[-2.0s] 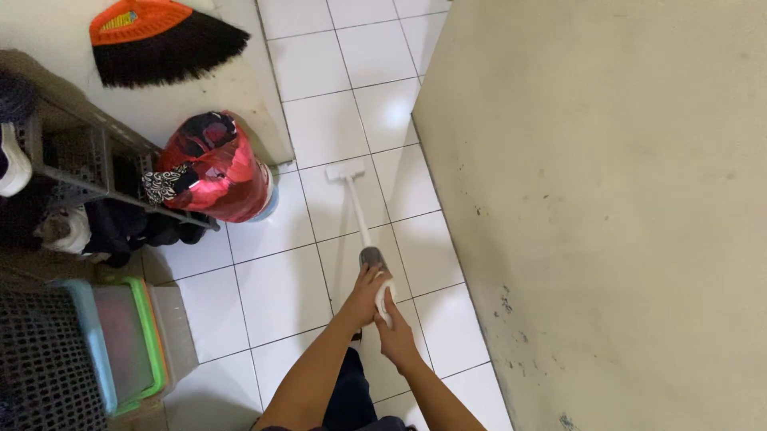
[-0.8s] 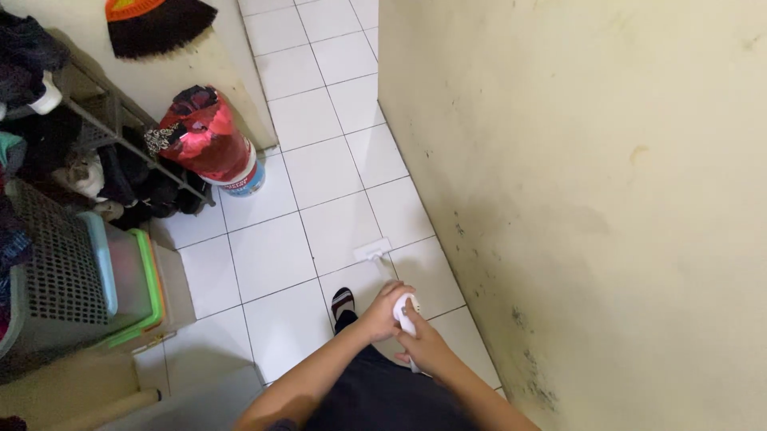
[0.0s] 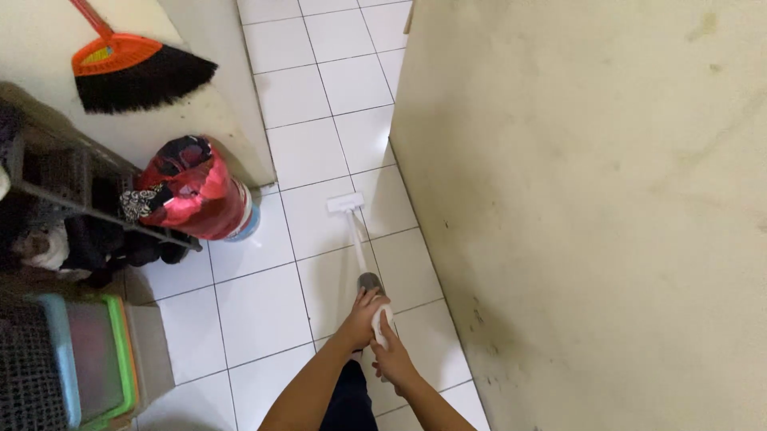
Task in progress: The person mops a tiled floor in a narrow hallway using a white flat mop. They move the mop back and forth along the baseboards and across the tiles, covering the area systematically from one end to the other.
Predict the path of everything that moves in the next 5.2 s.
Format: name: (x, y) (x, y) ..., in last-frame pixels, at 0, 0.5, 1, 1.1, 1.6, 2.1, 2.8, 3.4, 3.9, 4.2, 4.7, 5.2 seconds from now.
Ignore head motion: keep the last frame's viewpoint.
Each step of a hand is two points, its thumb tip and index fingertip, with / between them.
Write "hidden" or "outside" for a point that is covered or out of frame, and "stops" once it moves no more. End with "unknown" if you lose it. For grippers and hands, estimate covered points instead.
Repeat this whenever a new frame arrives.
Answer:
white flat mop with grey and white handle: (364, 269) (364, 254) (406, 352) (420, 375) (442, 407) (398, 283) (386, 235) (427, 350) (463, 421) (449, 398) (396, 284) (385, 243)
left hand: (383, 325)/(391, 298) (382, 316)/(394, 287) (438, 412)/(439, 377) outside/(451, 396) outside (426, 339)/(429, 312) (410, 288)/(414, 263) (458, 413)/(457, 380) outside outside/(473, 415) (421, 338)/(421, 307) (409, 300)/(413, 273)
right hand: (374, 342)/(382, 310) (374, 320)/(384, 297) (433, 416)/(447, 384) outside/(452, 407) outside (421, 343)/(429, 317) (406, 288)/(412, 271) (456, 415)/(460, 387) outside outside/(478, 428) (410, 349)/(421, 324) (403, 302)/(423, 285)

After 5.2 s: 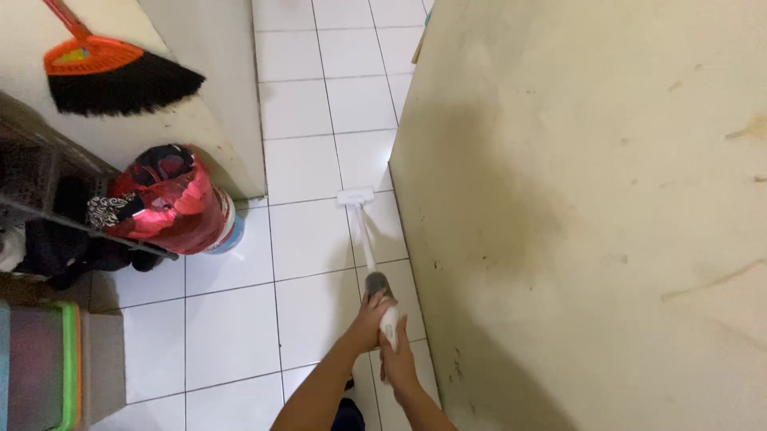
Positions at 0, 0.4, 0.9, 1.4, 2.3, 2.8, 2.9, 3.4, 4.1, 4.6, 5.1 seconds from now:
white flat mop with grey and white handle: (373, 268) (384, 343) outside outside (396, 261) (407, 288) (409, 308) (454, 416) (463, 424) (421, 316) (400, 231)
left hand: (391, 329)/(398, 301) (409, 417)/(414, 383) outside outside (410, 324)/(418, 290) (421, 352)/(430, 316) (426, 370)/(435, 335) outside outside (438, 375)/(445, 333) (403, 294)/(419, 260)
right hand: (383, 334)/(406, 316) (391, 415)/(410, 390) outside outside (406, 321)/(415, 297) (417, 357)/(423, 331) (420, 378)/(426, 351) outside outside (436, 384)/(441, 350) (411, 286)/(419, 264)

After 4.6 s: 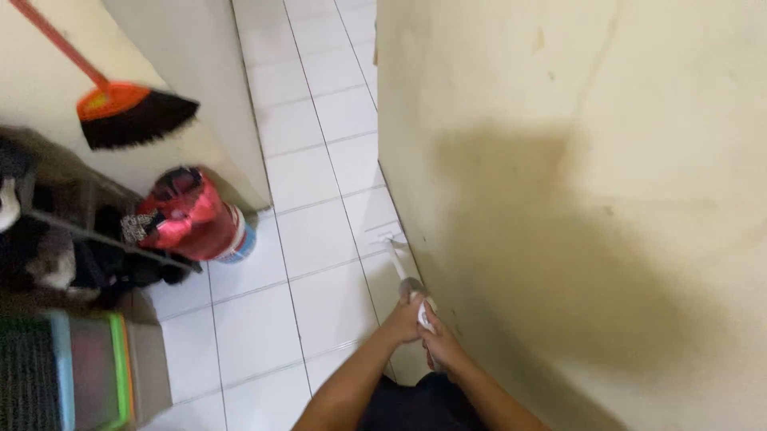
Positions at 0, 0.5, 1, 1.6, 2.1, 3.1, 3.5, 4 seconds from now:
white flat mop with grey and white handle: (405, 277) (381, 208) (370, 179) (377, 249) (362, 220) (352, 224) (340, 264) (334, 209)
left hand: (427, 326)/(429, 289) (391, 263)/(402, 232) (385, 241)/(392, 205) (400, 301)/(403, 269) (386, 276)/(390, 242) (373, 274)/(378, 242) (363, 308)/(369, 276) (350, 254)/(357, 223)
right hand: (420, 328)/(425, 302) (391, 250)/(398, 233) (380, 217)/(386, 204) (386, 299)/(398, 274) (373, 262)/(385, 244) (360, 261)/(370, 243) (345, 299)/(359, 278) (336, 241)/(344, 225)

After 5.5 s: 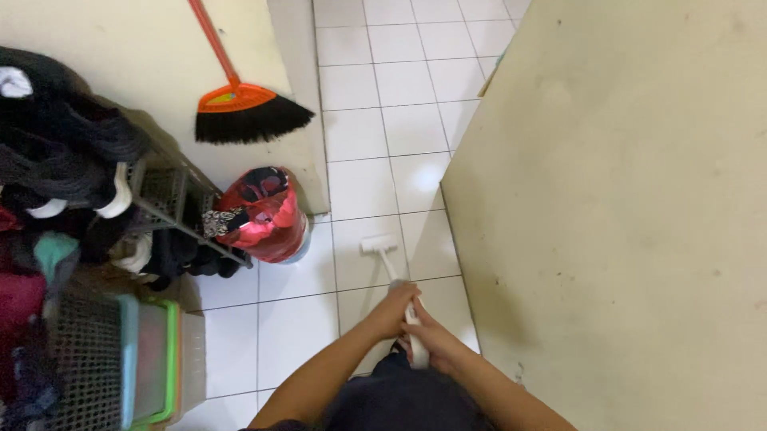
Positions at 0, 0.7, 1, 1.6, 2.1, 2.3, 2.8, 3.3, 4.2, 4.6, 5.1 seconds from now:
white flat mop with grey and white handle: (395, 278) (384, 212) (379, 197) (378, 233) (371, 274) (362, 258) (346, 189) (341, 208) (341, 301) (323, 264) (321, 284)
left hand: (412, 323)/(421, 291) (394, 262)/(405, 231) (386, 250)/(398, 224) (399, 284)/(404, 254) (389, 321)/(397, 290) (379, 302)/(386, 279) (358, 232)/(366, 213) (354, 255)/(361, 233) (358, 346)/(366, 316) (337, 314)/(346, 288) (339, 331)/(349, 307)
right hand: (404, 326)/(413, 296) (391, 252)/(400, 233) (381, 237)/(393, 220) (379, 281)/(395, 258) (376, 331)/(385, 295) (364, 314)/(374, 282) (344, 221)/(353, 213) (336, 244)/(345, 233) (340, 351)/(351, 321) (316, 314)/(331, 294) (317, 338)/(332, 318)

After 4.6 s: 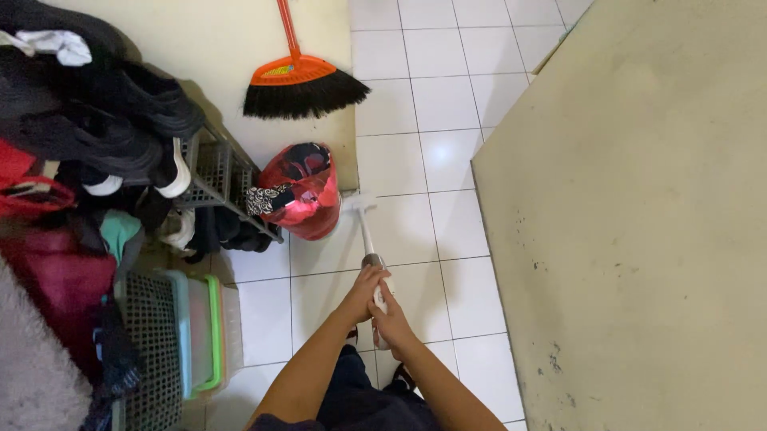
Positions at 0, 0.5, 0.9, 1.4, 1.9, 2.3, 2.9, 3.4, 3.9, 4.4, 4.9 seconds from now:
white flat mop with grey and white handle: (370, 251) (369, 271) (387, 351) (393, 378) (377, 290) (370, 271) (402, 360) (397, 298) (389, 254) (413, 340) (413, 312)
left hand: (382, 300)/(391, 275) (385, 317)/(395, 294) (401, 397)/(414, 368) (411, 428)/(418, 402) (393, 342)/(402, 314) (379, 325)/(392, 293) (415, 397)/(429, 378) (407, 351)/(421, 326) (400, 302)/(412, 281) (429, 390)/(441, 362) (418, 363)/(436, 340)
right hand: (371, 303)/(381, 282) (372, 327)/(382, 305) (399, 424)/(402, 386) outside/(404, 414) (382, 342)/(387, 321) (370, 324)/(378, 303) outside/(418, 393) (398, 364)/(406, 334) (390, 309)/(399, 288) (425, 412)/(431, 376) (420, 379)/(424, 348)

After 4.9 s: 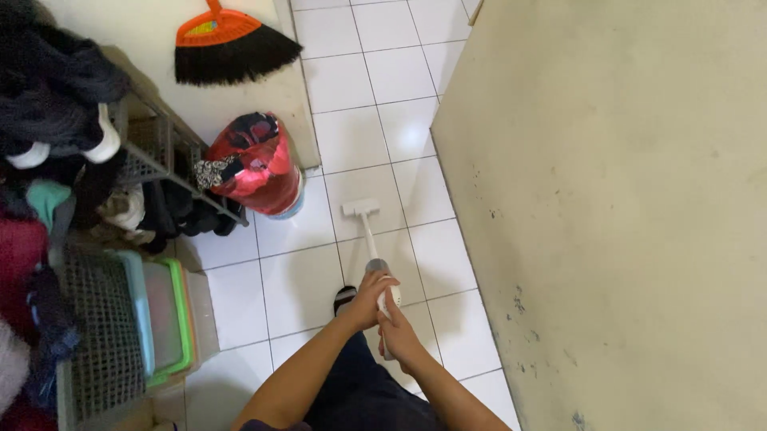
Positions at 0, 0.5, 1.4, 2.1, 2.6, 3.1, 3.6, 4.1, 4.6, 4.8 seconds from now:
white flat mop with grey and white handle: (374, 257) (363, 207) (421, 293) (399, 204) (421, 232) (461, 277) (438, 220) (442, 186) (489, 263) (496, 271)
left hand: (384, 309)/(399, 284) (369, 261)/(384, 239) (431, 344)/(446, 317) (409, 260)/(422, 235) (433, 291)/(445, 260) (480, 321)/(486, 296) (452, 273)/(464, 247) (450, 238)/(465, 214) (510, 308)/(516, 277) (511, 314)/(524, 291)
right hand: (381, 313)/(386, 289) (365, 255)/(371, 239) (430, 356)/(437, 323) (407, 252)/(411, 236) (433, 286)/(438, 264) (475, 331)/(474, 306) (457, 271)/(454, 252) (457, 226)/(457, 212) (516, 311)/(511, 289) (516, 325)/(511, 298)

